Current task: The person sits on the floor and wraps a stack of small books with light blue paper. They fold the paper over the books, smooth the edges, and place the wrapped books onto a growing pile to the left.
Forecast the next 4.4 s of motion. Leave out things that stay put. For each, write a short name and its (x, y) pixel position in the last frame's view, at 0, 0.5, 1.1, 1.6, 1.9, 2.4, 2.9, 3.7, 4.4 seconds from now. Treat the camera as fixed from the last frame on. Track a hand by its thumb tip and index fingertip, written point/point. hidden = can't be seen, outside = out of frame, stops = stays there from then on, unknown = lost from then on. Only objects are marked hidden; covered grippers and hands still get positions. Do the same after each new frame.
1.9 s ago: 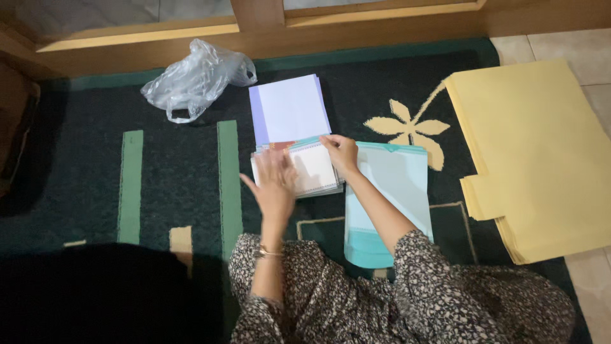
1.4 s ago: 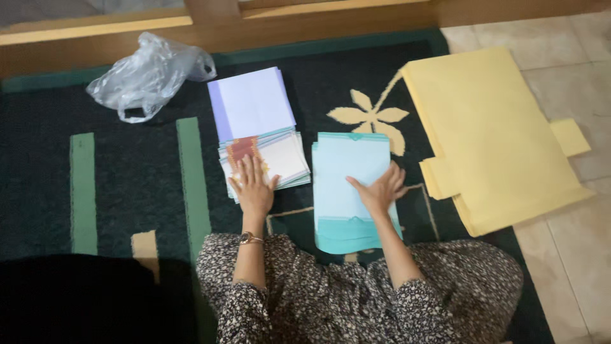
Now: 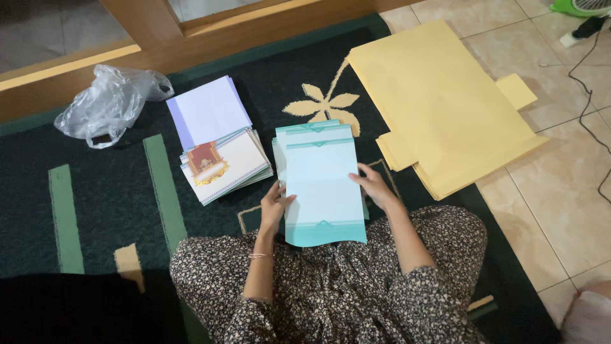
left hand: (295, 197)/(277, 181) (290, 173)/(288, 157) (314, 195)/(311, 171) (319, 191)/(306, 170) (326, 192)/(306, 171) (328, 193)/(306, 170) (329, 213)/(332, 198) (317, 216)/(301, 193) (297, 205)/(297, 201)
right hand: (350, 175)/(351, 166) (359, 176)/(347, 176) (303, 196)/(310, 171) (336, 179)/(354, 163) (349, 169)/(361, 165) (364, 213)/(355, 195) (346, 198)/(356, 207) (330, 214)/(343, 188) (351, 191)/(348, 188)

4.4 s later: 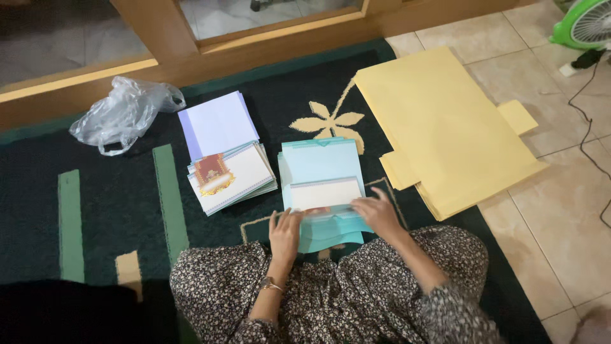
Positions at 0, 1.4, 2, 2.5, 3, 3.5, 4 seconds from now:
teal and cream invitation card: (327, 199) (230, 176) stops
teal and cream invitation card: (322, 165) (320, 191) (321, 192) (321, 193) (322, 193) (325, 200) (327, 195)
left hand: (301, 220)/(302, 216) (302, 203)/(289, 181) (318, 214)/(299, 192) (300, 208)/(283, 193) (297, 206)/(281, 189) (317, 196)/(310, 177) (316, 198)/(308, 177)
right hand: (355, 208)/(352, 206) (337, 184)/(368, 177) (340, 186)/(361, 176) (345, 187)/(361, 174) (347, 158)/(351, 146) (357, 211)/(347, 208) (311, 198)/(318, 177)

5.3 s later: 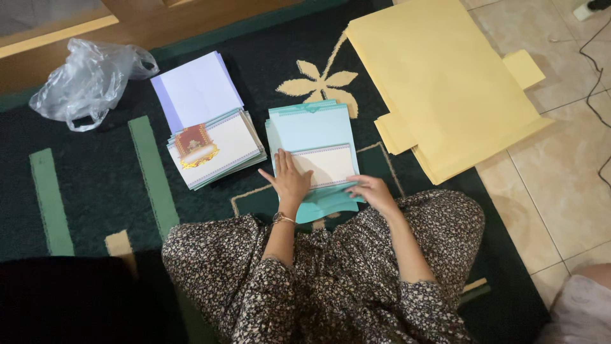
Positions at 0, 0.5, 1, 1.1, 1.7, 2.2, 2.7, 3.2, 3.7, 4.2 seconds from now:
teal and cream invitation card: (319, 173) (317, 177) (316, 176) (316, 177) (311, 170) (226, 157) (213, 150) stops
teal and cream invitation card: (312, 134) (312, 134) (312, 134) (312, 134) (312, 134) (312, 134) (312, 134) (312, 134) (311, 159) (309, 160)
left hand: (312, 174)/(287, 152) (330, 202)/(323, 181) (324, 206)/(309, 184) (319, 206)/(299, 184) (279, 199)/(284, 188) (184, 162)/(159, 153) (192, 150)/(164, 141) (307, 183)/(285, 165) (302, 183)/(278, 165) (302, 184)/(286, 165)
right hand: (351, 191)/(347, 179) (346, 182)/(362, 173) (322, 204)/(330, 177) (329, 200)/(336, 175) (338, 176)/(335, 171) (245, 127)/(250, 118) (283, 132)/(295, 113) (342, 165)/(353, 153) (339, 139)/(345, 135) (335, 129)/(348, 124)

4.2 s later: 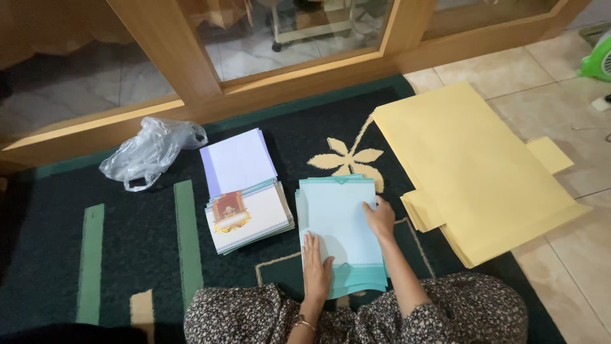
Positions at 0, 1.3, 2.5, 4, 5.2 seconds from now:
teal and cream invitation card: (341, 235) (347, 243) (344, 248) (345, 251) (241, 207)
left hand: (331, 256)/(316, 235) (339, 246)/(332, 224) (345, 253)/(320, 221) (338, 283)/(325, 258) (229, 201)/(198, 195)
right hand: (363, 202)/(376, 197) (359, 240)/(349, 225) (387, 262)/(383, 242) (368, 268)/(367, 249) (268, 182)/(272, 178)

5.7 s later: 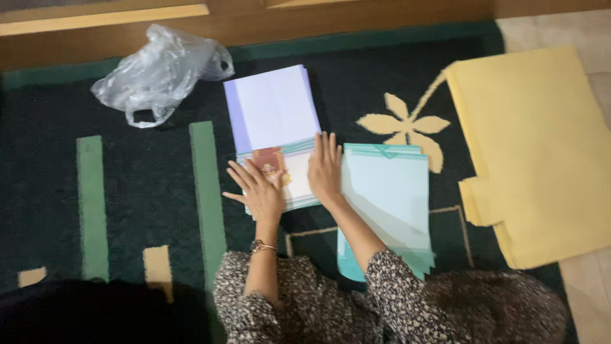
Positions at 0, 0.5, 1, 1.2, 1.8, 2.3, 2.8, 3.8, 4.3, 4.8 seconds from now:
teal and cream invitation card: (387, 208) (387, 208) (403, 225) (406, 226) (405, 228) (413, 240) (402, 239) (403, 237) (403, 237) (398, 231)
left hand: (284, 172)/(245, 160) (379, 229)/(361, 199) (390, 241)/(366, 211) (389, 240)/(365, 210) (386, 239)/(364, 208) (392, 208)/(389, 192) (392, 231)/(385, 205) (403, 239)/(372, 202) (400, 235)/(369, 200) (387, 213)/(362, 192)
right hand: (314, 155)/(317, 134) (398, 205)/(446, 193) (412, 212)/(441, 198) (420, 215)/(446, 197) (423, 186)/(429, 182) (435, 250)/(432, 248) (402, 236)/(400, 214) (434, 215)/(450, 203) (455, 242)/(446, 233) (427, 247)/(431, 249)

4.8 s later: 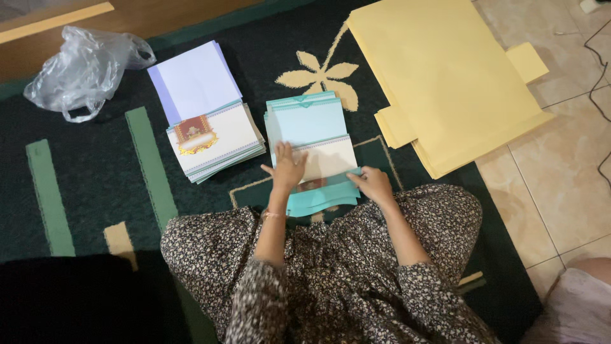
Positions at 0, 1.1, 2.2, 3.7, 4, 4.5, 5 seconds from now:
teal and cream invitation card: (319, 166) (320, 172) (313, 160) (216, 141) stops
teal and cream invitation card: (308, 125) (308, 125) (308, 125) (308, 125) (309, 154) (325, 173) (320, 173)
left hand: (310, 154)/(288, 142) (330, 206)/(311, 184) (296, 193)/(292, 187) (319, 186)/(289, 162) (318, 188)/(290, 164) (296, 147)/(287, 126) (315, 174)/(305, 152)
right hand: (348, 175)/(356, 179) (328, 200)/(339, 175) (338, 159)/(335, 160) (317, 138)/(343, 122) (329, 130)/(340, 121) (349, 155)/(346, 156) (318, 163)/(311, 147)

